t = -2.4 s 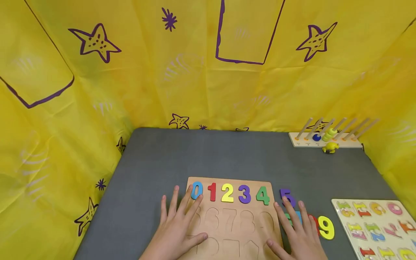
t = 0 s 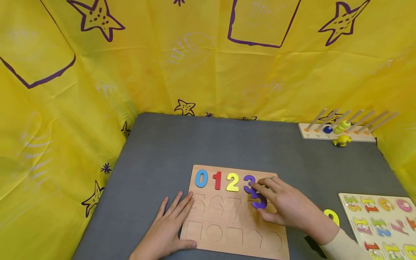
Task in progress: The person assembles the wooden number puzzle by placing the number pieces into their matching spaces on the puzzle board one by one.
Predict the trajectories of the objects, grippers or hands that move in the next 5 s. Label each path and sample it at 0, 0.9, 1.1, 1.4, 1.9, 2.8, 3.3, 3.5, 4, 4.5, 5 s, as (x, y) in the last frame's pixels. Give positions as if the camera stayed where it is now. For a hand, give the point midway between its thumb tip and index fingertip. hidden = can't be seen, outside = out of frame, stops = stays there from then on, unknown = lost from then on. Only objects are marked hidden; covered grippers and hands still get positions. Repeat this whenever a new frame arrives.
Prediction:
purple number 5 piece: (257, 198) (203, 210) (202, 210) (200, 206) stops
green number 6 piece: (294, 217) (294, 217) (294, 217) (294, 217) (294, 217) (294, 217) (294, 217) (294, 217) (294, 219) (293, 214) (273, 207)
right hand: (254, 200) (198, 213) (197, 213) (195, 210) (194, 209) (234, 212) (290, 226) (292, 228) (288, 222) (286, 217) (267, 210)

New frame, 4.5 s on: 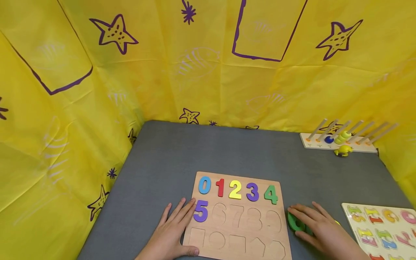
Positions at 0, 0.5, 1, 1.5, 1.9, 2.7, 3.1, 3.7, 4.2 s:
green number 6 piece: (296, 222) (276, 213) (248, 215) (226, 216) (218, 215) stops
right hand: (290, 225) (270, 217) (242, 223) (221, 223) (213, 219) (213, 220) (237, 215) (300, 228) (302, 232)

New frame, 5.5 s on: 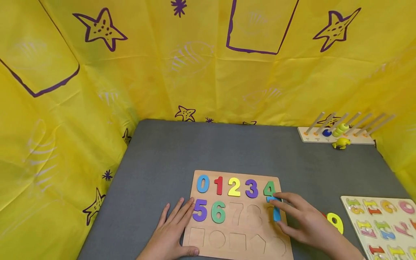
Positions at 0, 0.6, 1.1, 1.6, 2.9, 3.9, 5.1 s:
blue number 7 piece: (276, 209) (242, 212) (235, 212) stops
red number 8 piece: (319, 224) (319, 224) (319, 224) (319, 224) (318, 222) (311, 215) (253, 217)
right hand: (271, 214) (237, 219) (231, 217) (230, 216) (314, 225) (304, 217) (249, 223)

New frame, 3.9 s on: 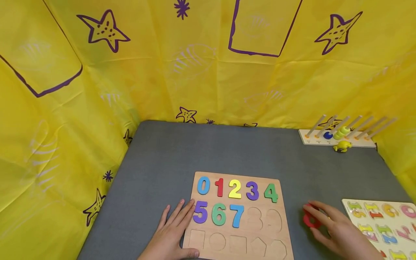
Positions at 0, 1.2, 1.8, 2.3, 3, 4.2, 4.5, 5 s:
red number 8 piece: (312, 217) (254, 219) stops
yellow number 9 piece: (336, 227) (336, 227) (336, 227) (336, 227) (336, 227) (324, 225) (301, 221) (275, 221)
right hand: (305, 220) (250, 225) (249, 225) (249, 224) (319, 223) (317, 229) (295, 226) (267, 228)

